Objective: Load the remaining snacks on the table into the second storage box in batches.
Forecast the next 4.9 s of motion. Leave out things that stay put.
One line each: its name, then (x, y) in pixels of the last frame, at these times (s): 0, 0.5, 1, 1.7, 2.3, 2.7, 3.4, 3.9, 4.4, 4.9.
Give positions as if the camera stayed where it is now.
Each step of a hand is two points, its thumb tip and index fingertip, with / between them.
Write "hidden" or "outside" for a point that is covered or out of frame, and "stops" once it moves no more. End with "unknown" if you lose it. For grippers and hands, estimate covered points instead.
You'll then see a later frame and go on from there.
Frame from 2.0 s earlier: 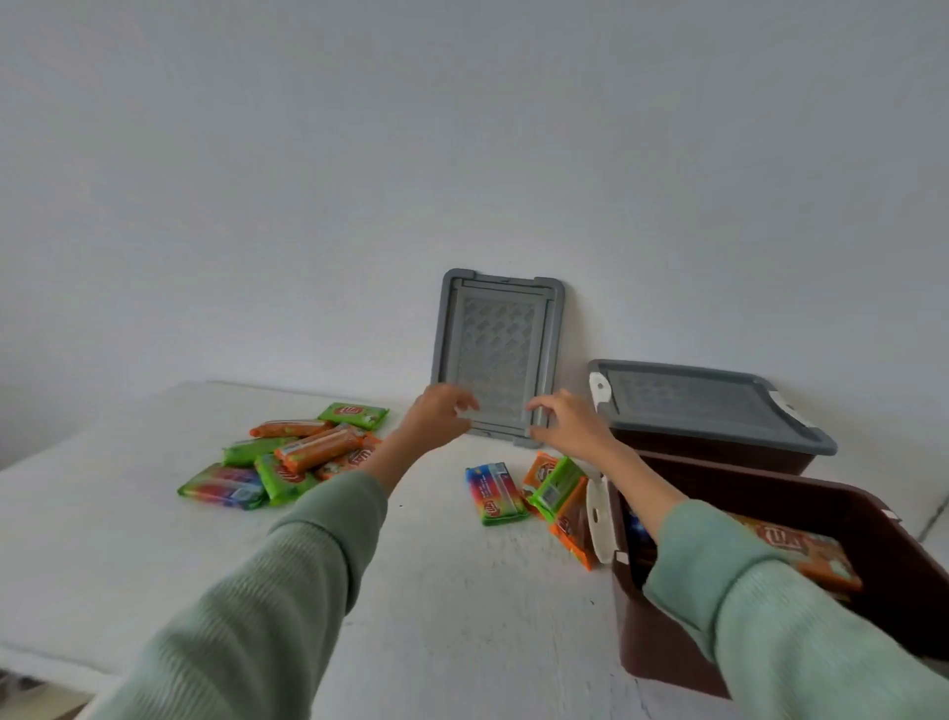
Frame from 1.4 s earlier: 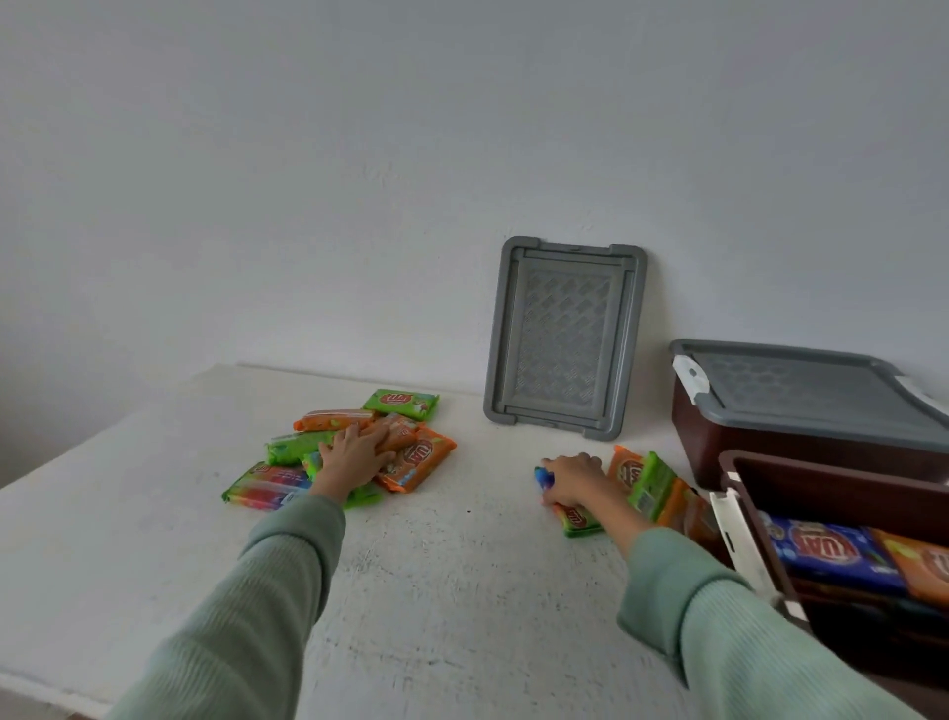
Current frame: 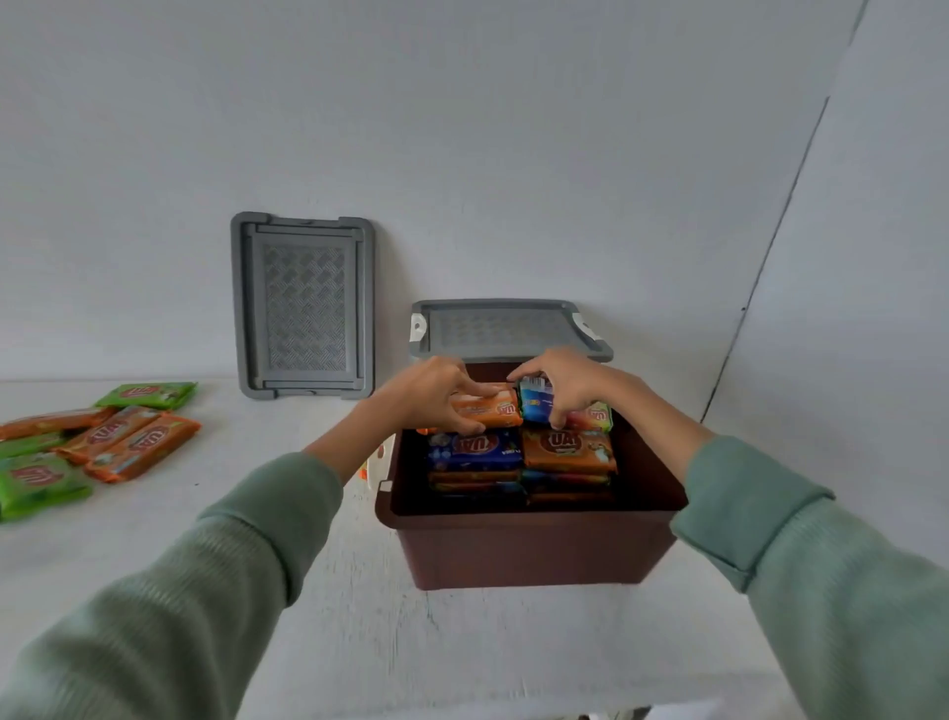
orange snack packet: (477, 410) (481, 444) (469, 436) stops
rainbow snack packet: (564, 405) (552, 437) (563, 443) stops
green snack packet: (39, 482) (39, 482) (39, 482) (39, 482) (44, 488) (71, 494) (104, 509) (266, 341) (480, 479) (491, 518)
orange snack packet: (144, 447) (144, 447) (144, 447) (144, 447) (124, 452) (166, 462) (218, 462) (380, 327) (566, 458) (569, 541)
left hand: (487, 423)/(500, 383) (489, 456)/(504, 417) (486, 415)/(488, 395) (40, 405)/(40, 390) (76, 471)/(63, 438) (97, 489)/(87, 453) (139, 489)/(100, 478) (306, 349)/(307, 298) (507, 497)/(526, 420) (491, 536)/(526, 477)
right hand: (551, 425)/(507, 375) (540, 457)/(516, 408) (506, 412)/(501, 382) (143, 396)/(142, 362) (102, 486)/(130, 418) (162, 498)/(143, 446) (182, 472)/(185, 429) (347, 346)/(335, 304) (554, 486)/(507, 411) (558, 509)/(511, 487)

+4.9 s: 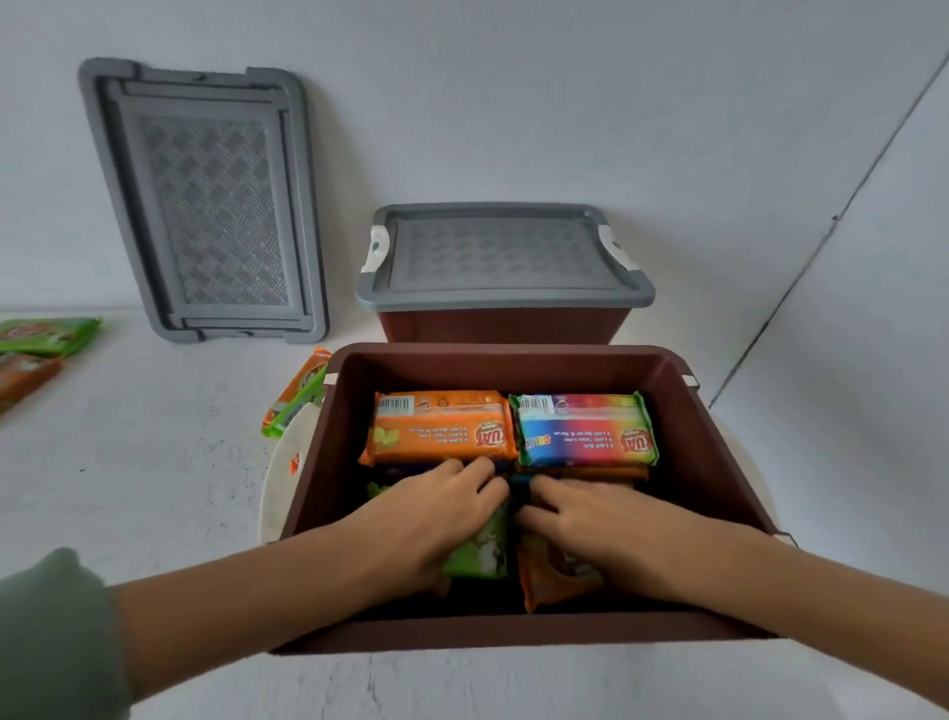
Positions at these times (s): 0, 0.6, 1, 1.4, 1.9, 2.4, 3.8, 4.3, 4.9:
green snack packet: (463, 542) (474, 549) (453, 524) stops
orange snack packet: (571, 564) (562, 547) (588, 531) stops
orange snack packet: (297, 387) (297, 387) (297, 387) (297, 387) (297, 387) (259, 405) (125, 393) (128, 395) (78, 367)
green snack packet: (300, 402) (300, 402) (300, 402) (300, 402) (297, 396) (300, 404) (250, 422) (190, 432) (143, 349)
left hand: (461, 571)/(516, 481) (472, 532)/(502, 497) (441, 424)/(453, 416) (258, 322)/(278, 310) (308, 378)/(333, 339) (244, 400)/(267, 374) (118, 425)/(150, 353) (128, 422)/(172, 358) (103, 398)/(154, 336)
right hand: (559, 535)/(494, 496) (553, 519)/(521, 502) (448, 429)/(434, 420) (293, 331)/(282, 301) (297, 412)/(329, 341) (300, 419)/(335, 369) (271, 466)/(245, 370) (216, 485)/(163, 412) (172, 395)/(107, 321)

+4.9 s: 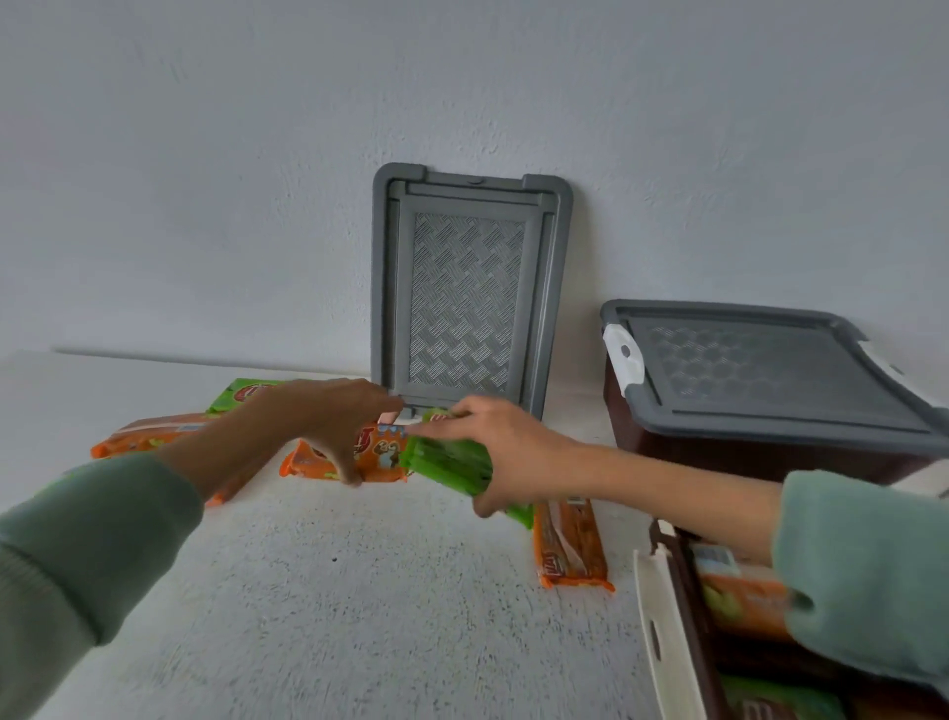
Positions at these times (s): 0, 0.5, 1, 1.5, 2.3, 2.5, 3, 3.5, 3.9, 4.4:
orange snack packet: (348, 454) (712, 533) outside outside outside outside outside outside outside hidden
green snack packet: (464, 468) outside outside outside hidden hidden hidden hidden outside hidden
orange snack packet: (237, 478) (237, 478) (237, 478) (237, 478) (237, 478) (237, 478) (252, 459) (305, 484) (514, 440) outside
orange snack packet: (571, 542) (571, 542) (571, 542) (571, 542) (571, 542) (571, 542) (546, 538) (509, 503) (745, 471) outside
left hand: (364, 488)/(396, 419) (731, 588)/(742, 483) outside/(860, 662) outside/(869, 689) (393, 431)/(398, 412) (278, 442)/(266, 393) (282, 465)/(254, 422) (348, 479)/(351, 422) (578, 472)/(611, 398) outside
right hand: (460, 508)/(400, 419) (939, 665)/(791, 459) outside/(876, 663) outside/(865, 680) (535, 495)/(520, 427) (504, 547)/(504, 455) (514, 546)/(486, 462) (497, 528)/(454, 453) (703, 497)/(620, 385) outside/(932, 682)

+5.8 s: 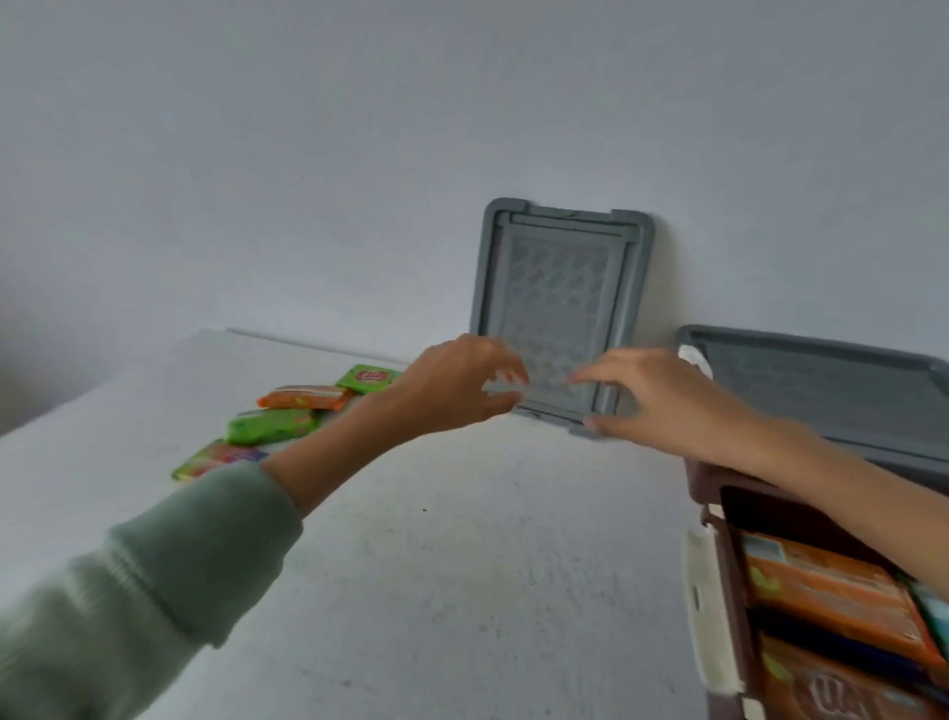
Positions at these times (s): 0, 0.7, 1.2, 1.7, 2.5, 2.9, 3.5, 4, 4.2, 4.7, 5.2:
orange snack packet: (305, 398) (308, 393) (313, 386) (422, 328) outside outside outside stops
green snack packet: (371, 379) (359, 378) (369, 370) (546, 328) outside outside outside stops
rainbow snack packet: (220, 460) (220, 460) (220, 460) (220, 460) (220, 460) (220, 460) (220, 460) (220, 460) (228, 471) (230, 463) (519, 433)
green snack packet: (271, 426) (271, 426) (271, 426) (271, 426) (271, 426) (271, 426) (271, 426) (271, 426) (255, 424) (319, 398) (633, 396)
left hand: (523, 392)/(531, 379) (324, 405)/(322, 373) (323, 402)/(327, 372) (462, 358)/(470, 298) outside/(913, 645) outside (519, 399)/(515, 375) (236, 452)/(236, 426) (228, 502)/(251, 447) (245, 485)/(259, 440) (538, 464)/(543, 398)
right hand: (577, 419)/(557, 375) (342, 393)/(345, 356) (365, 383)/(355, 351) (518, 356)/(505, 279) outside/(940, 647) outside/(917, 661) (543, 436)/(526, 376) (265, 437)/(248, 400) (251, 444)/(238, 397) (313, 422)/(287, 368) (626, 445)/(586, 355)

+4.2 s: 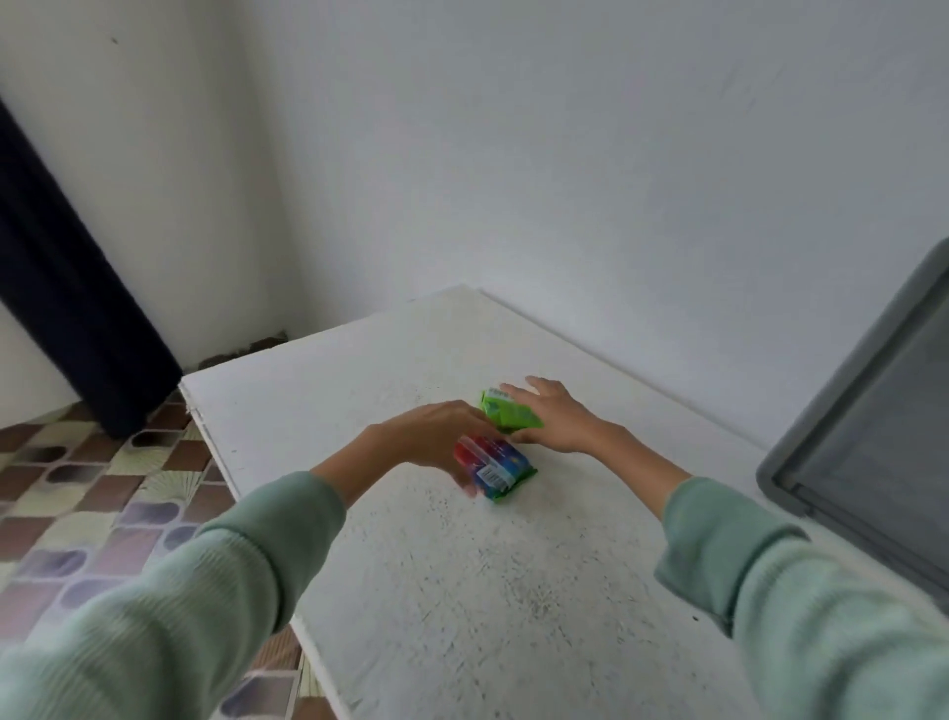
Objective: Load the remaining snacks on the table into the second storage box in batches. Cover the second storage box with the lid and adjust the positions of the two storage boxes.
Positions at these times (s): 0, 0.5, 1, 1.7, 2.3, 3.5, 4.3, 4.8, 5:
rainbow snack packet: (489, 462) (503, 461) outside hidden hidden hidden hidden hidden hidden
green snack packet: (510, 411) (590, 413) outside hidden hidden hidden hidden hidden hidden
gray box lid: (890, 430) (890, 430) (890, 430) (890, 430) (890, 430) outside outside hidden hidden
left hand: (479, 493)/(506, 438) (509, 492)/(525, 441) outside unknown
right hand: (505, 434)/(503, 377) (585, 444)/(569, 369) outside unknown

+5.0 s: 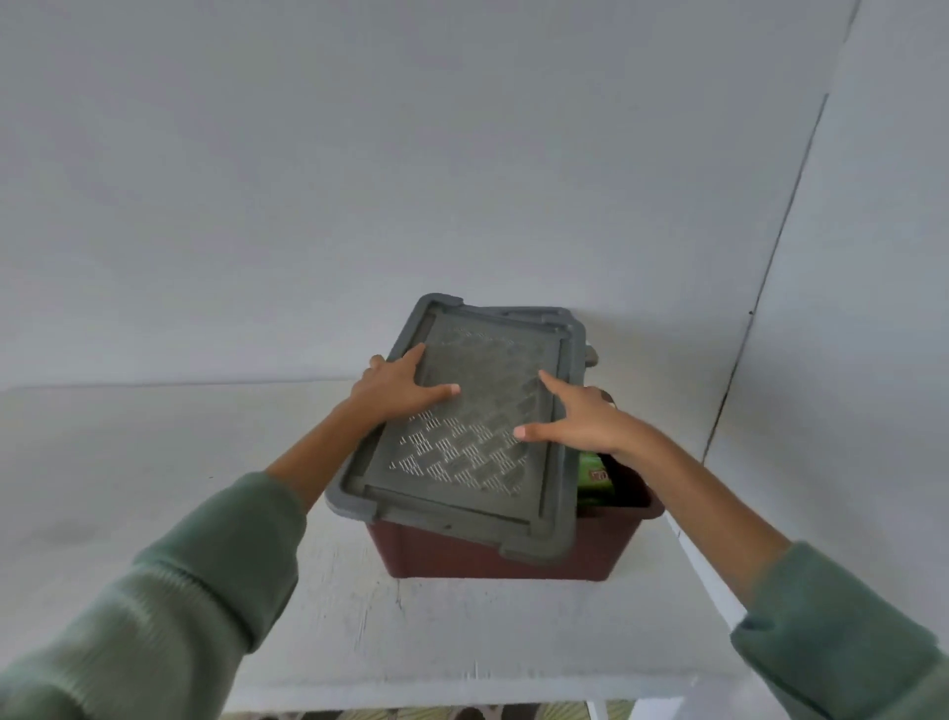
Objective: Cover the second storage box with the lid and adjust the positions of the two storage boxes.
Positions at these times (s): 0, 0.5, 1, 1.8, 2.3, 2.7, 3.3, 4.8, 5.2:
gray box lid: (467, 420) (486, 461) (477, 459) (501, 443) (505, 443) (503, 443) (504, 445) (303, 469) (257, 442)
brown storage box: (504, 523) (504, 523) (504, 523) (504, 523) (504, 523) (504, 523) (500, 518) (290, 541) (209, 517)
left hand: (458, 383)/(420, 339) (468, 412)/(459, 382) (508, 484)/(471, 426) (435, 432)/(443, 407) (396, 430)/(355, 422) (415, 415)/(389, 378) (393, 415)/(374, 398) (179, 446)/(192, 418) (139, 415)/(161, 393)
right hand: (507, 429)/(539, 365) (508, 473)/(543, 421) (537, 415)/(538, 389) (596, 447)/(613, 443) (602, 448)/(621, 449) (599, 434)/(607, 413) (604, 422)/(614, 393) (419, 436)/(453, 404) (358, 421)/(391, 386)

